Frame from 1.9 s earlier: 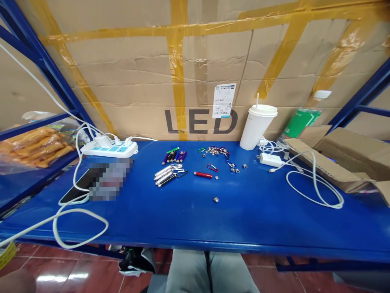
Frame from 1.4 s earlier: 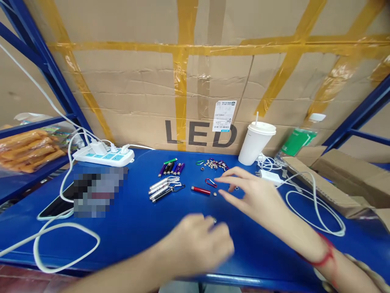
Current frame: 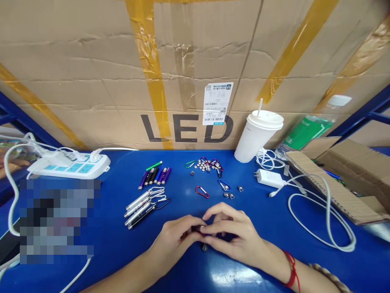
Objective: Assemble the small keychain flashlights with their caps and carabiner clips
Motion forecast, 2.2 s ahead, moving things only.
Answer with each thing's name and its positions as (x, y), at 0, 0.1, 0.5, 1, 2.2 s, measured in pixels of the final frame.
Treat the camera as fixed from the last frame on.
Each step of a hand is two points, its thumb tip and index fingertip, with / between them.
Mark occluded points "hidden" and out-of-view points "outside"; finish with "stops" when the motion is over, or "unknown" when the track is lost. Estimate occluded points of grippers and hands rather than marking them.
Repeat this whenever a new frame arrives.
right hand: (205, 236)/(206, 235) (206, 235)/(206, 232) (200, 262)/(201, 248) (199, 251)/(202, 244) (208, 218)/(206, 211)

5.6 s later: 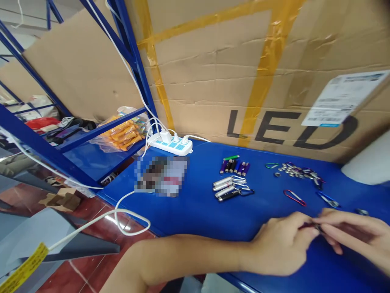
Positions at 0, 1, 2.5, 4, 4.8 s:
red flashlight body: (307, 227) (317, 235) (298, 218) (295, 215) (299, 227)
silver flashlight end cap: (317, 227) (333, 239) (313, 220) (310, 219) (315, 233)
left hand: (313, 230)/(320, 238) (317, 235)/(317, 246) (309, 224)/(313, 227) (301, 217)/(311, 219) (299, 227)/(295, 232)
right hand: (319, 224)/(312, 226) (331, 242)/(336, 246) (317, 225)/(313, 227) (314, 225)/(316, 225) (319, 231)/(319, 241)

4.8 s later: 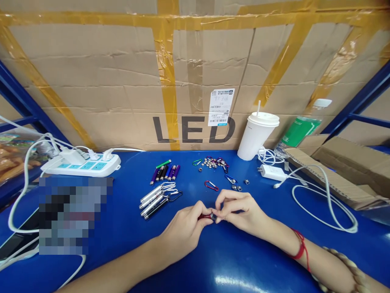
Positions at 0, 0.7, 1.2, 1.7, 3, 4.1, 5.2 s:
red flashlight body: (206, 216) (206, 217) (206, 212) (204, 209) (205, 208) (208, 218) (205, 211)
silver flashlight end cap: (214, 217) (215, 217) (213, 212) (210, 208) (211, 207) (215, 217) (211, 211)
left hand: (206, 217)/(203, 223) (211, 216)/(210, 218) (208, 213)/(215, 211) (205, 209)/(213, 209) (203, 207)/(211, 209) (207, 216)/(208, 225) (204, 210)/(214, 210)
right hand: (215, 214)/(216, 223) (214, 218)/(222, 221) (210, 215)/(218, 213) (212, 212)/(212, 212) (216, 210)/(205, 203) (214, 216)/(220, 224) (209, 215)/(209, 209)

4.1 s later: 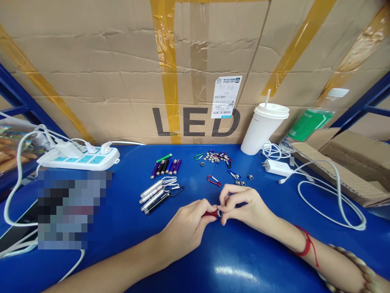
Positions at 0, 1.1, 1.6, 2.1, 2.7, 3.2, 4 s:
red flashlight body: (211, 214) (208, 207) (207, 203) (206, 202) (210, 207) (210, 212) (208, 213)
silver flashlight end cap: (219, 213) (215, 207) (215, 203) (214, 202) (218, 208) (219, 214) (219, 212)
left hand: (210, 212)/(211, 222) (207, 206)/(217, 206) (207, 205)/(214, 202) (207, 203)/(212, 207) (208, 206)/(215, 212) (212, 214)/(215, 219) (212, 214)/(211, 219)
right hand: (218, 212)/(224, 220) (214, 212)/(213, 205) (218, 204)/(213, 202) (220, 204)/(210, 203) (221, 209)/(220, 212) (223, 211)/(223, 218) (220, 212)/(226, 215)

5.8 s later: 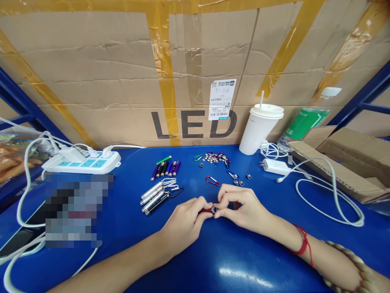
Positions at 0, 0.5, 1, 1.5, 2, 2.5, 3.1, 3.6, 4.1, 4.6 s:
red flashlight body: (207, 211) (207, 209) (208, 208) (207, 206) (209, 211) (211, 215) (208, 211) (207, 207) (190, 191) (189, 195)
silver flashlight end cap: (214, 210) (214, 209) (213, 208) (215, 210) (216, 213) (218, 216) (213, 210) (213, 207) (191, 185) (190, 187)
red carabiner clip: (212, 181) (212, 181) (212, 181) (212, 181) (212, 181) (212, 181) (212, 181) (212, 181) (211, 180) (211, 190)
left hand: (207, 209)/(206, 216) (208, 210)/(210, 213) (207, 208)/(215, 209) (206, 206)/(213, 208) unknown
right hand: (212, 212)/(219, 215) (213, 214)/(217, 208) (211, 215)/(217, 204) (219, 210)/(212, 208) (222, 214)/(217, 217) (216, 221)/(228, 220) (207, 218)/(220, 212) (209, 216)/(216, 207) (217, 192)/(212, 190) (217, 193)/(215, 195)

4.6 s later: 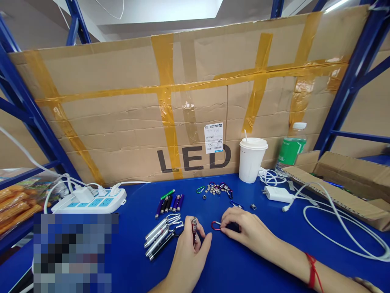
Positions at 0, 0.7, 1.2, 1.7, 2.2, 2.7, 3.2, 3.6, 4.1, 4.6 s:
red flashlight body: (194, 231) (199, 241) (198, 242) (205, 248) (203, 243) (210, 242) (204, 236) (192, 248) (174, 266) (174, 266)
silver flashlight end cap: (194, 222) (202, 232) (203, 232) (210, 241) (204, 235) (215, 236) (207, 232) (197, 237) (184, 242) (184, 242)
red carabiner clip: (217, 225) (215, 243) (216, 247) (220, 254) (220, 233) (218, 233) (214, 234) (200, 237) (191, 237) (191, 237)
left hand: (211, 230)/(202, 232) (210, 230)/(206, 245) (207, 233)/(204, 246) (209, 246)/(208, 254) (211, 238)/(208, 245) (215, 241)/(216, 242) (205, 236)/(210, 235) (187, 242)/(194, 231) (186, 211)/(186, 204) (187, 205)/(190, 194)
right hand: (224, 228)/(222, 231) (212, 243)/(203, 234) (215, 251)/(203, 243) (218, 254)/(218, 262) (221, 236)/(218, 242) (222, 237)/(210, 231) (219, 237)/(204, 224) (220, 238)/(207, 234) (229, 212)/(221, 211) (236, 203)/(229, 200)

